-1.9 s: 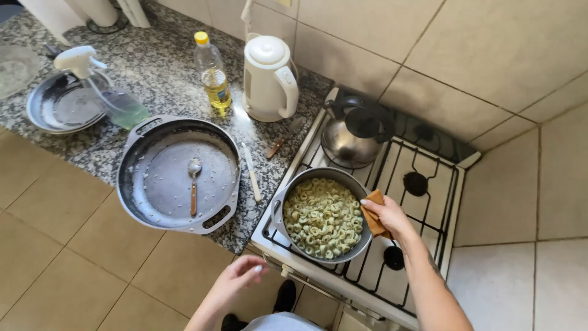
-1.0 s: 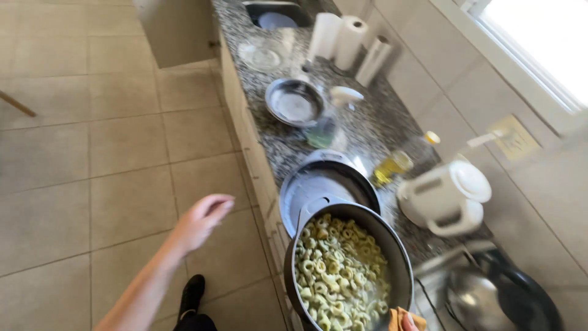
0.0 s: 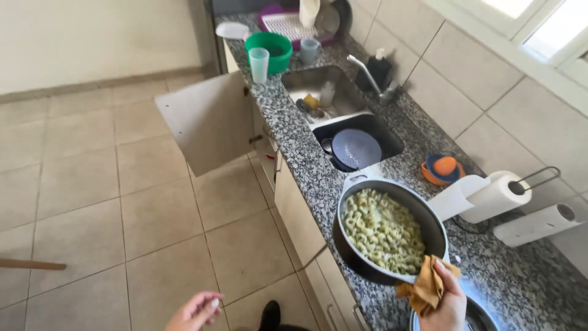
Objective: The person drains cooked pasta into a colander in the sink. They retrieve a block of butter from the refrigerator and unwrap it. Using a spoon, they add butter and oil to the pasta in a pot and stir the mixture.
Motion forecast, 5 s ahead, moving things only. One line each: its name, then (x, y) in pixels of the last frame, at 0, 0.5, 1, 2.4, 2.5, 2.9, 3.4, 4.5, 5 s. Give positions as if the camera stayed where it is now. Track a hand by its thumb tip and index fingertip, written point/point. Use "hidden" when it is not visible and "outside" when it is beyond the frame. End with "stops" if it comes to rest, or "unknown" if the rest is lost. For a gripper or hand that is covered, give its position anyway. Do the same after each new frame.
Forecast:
gray two-handled cooking pot: (390, 230) (390, 180) (380, 154) (384, 128) (386, 128) (398, 126) (395, 125) (374, 122) (390, 105)
orange cloth: (427, 285) (407, 239) (385, 211) (403, 165) (403, 161) (405, 154) (398, 156) (377, 179) (383, 154)
cooked pasta: (383, 232) (389, 198) (375, 179) (370, 151) (368, 149) (359, 146) stops
left hand: (215, 302)/(223, 299) (274, 119)/(278, 124) (295, 83)/(296, 91) (276, 80)/(279, 89) (275, 80)/(278, 88) (274, 78)/(277, 87) (276, 78)/(279, 87) (290, 80)/(292, 88) (279, 80)/(283, 89)
right hand: (435, 262)/(436, 259) (404, 178)/(408, 178) (390, 139)/(398, 143) (394, 98)/(395, 103) (391, 96)/(394, 103) (375, 98)/(384, 100) (369, 102)/(378, 102) (380, 102)/(385, 105) (353, 89)/(356, 91)

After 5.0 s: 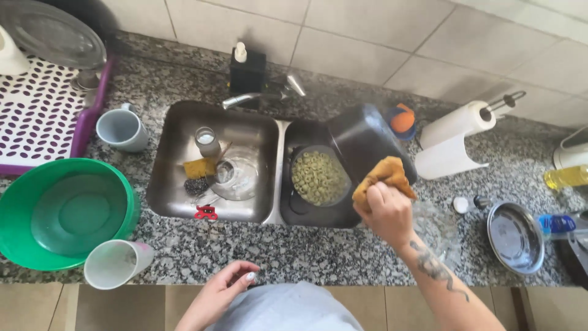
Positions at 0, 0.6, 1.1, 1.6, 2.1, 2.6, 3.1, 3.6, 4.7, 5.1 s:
gray two-handled cooking pot: (369, 149) (389, 164) (363, 241) (368, 243) (366, 249) stops
orange cloth: (383, 181) (424, 198) (392, 300) (382, 302) (456, 269) (410, 184) stops
light blue colander: (320, 176) (320, 176) (320, 176) (320, 176) (320, 176) (320, 176) (320, 176) (317, 182) (382, 155) (408, 178)
cooked pasta: (319, 177) (319, 177) (319, 177) (319, 177) (319, 177) (319, 177) (319, 177) (314, 183) (377, 156) (402, 181)
left hand: (251, 277)/(259, 272) (258, 273)/(265, 269) (285, 260)/(289, 259) (300, 260)/(302, 261) (302, 245)/(305, 246) (286, 218)/(287, 214) (299, 194)/(286, 201) (302, 203)/(292, 208) (342, 162)/(330, 155) (368, 177)/(359, 167)
right hand: (356, 195)/(372, 202) (428, 184)/(440, 176) (403, 287)/(400, 283) (404, 286)/(398, 283) (515, 259)/(476, 251) (395, 151)/(394, 152) (342, 152)/(339, 151) (330, 155)/(335, 158) (422, 144)/(428, 139) (449, 178)/(457, 171)

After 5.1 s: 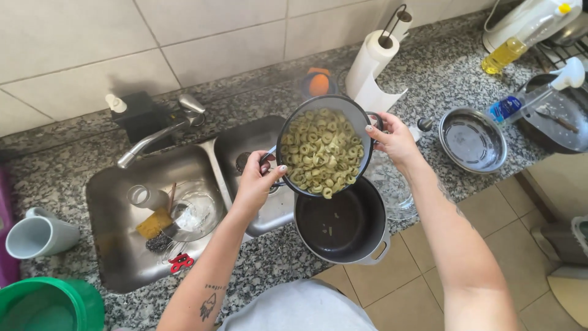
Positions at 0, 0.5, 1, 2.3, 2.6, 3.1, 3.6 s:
light blue colander: (324, 147) (338, 160) (342, 161) (364, 183) (362, 188) (280, 137) (261, 164)
cooked pasta: (322, 153) (334, 166) (336, 187) (333, 227) stops
left hand: (285, 167)/(274, 160) (299, 177)/(289, 165) (299, 182)/(289, 166) (308, 209)/(304, 188) (305, 213)/(304, 196) (251, 174)/(246, 175) (252, 192)/(249, 197)
right hand: (365, 126)/(372, 114) (382, 148)/(392, 134) (386, 157)/(398, 141) (414, 194)/(438, 176) (416, 198)/(443, 180) (346, 113)/(368, 73) (432, 179)/(439, 166)

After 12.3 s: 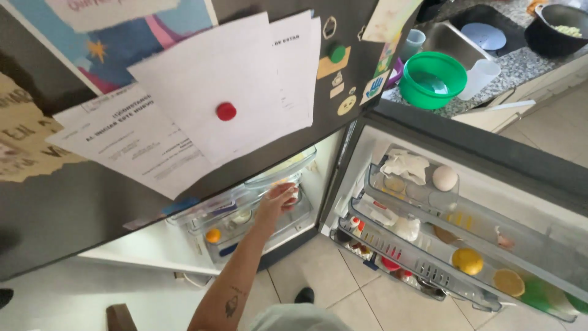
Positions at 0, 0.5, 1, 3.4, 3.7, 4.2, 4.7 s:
refrigerator door: (464, 216) (464, 216) (464, 216) (472, 292) outside (283, 218) (283, 218)
plastic-wrapped block of butter: (287, 164) (290, 166) (305, 231) outside outside outside outside
left hand: (287, 186)/(285, 184) (266, 172)/(265, 179) (287, 213)/(290, 210) outside outside outside outside

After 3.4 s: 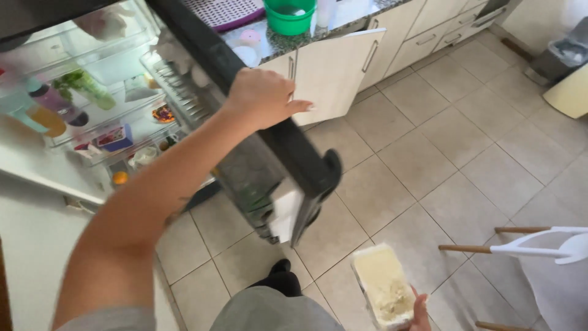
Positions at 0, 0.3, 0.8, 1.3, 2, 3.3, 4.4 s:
refrigerator door: (243, 138) (199, 152) (194, 157) (194, 157) hidden hidden hidden
plastic-wrapped block of butter: (384, 286) (393, 217) (426, 115) (483, 62) outside outside outside
left hand: (312, 107)/(278, 105) (374, 163)/(364, 152) (431, 89)/(430, 89) (469, 45)/(461, 48) outside outside outside
right hand: (431, 288)/(400, 271) (445, 227)/(405, 205) (441, 113)/(416, 113) (501, 65)/(480, 73) outside outside outside

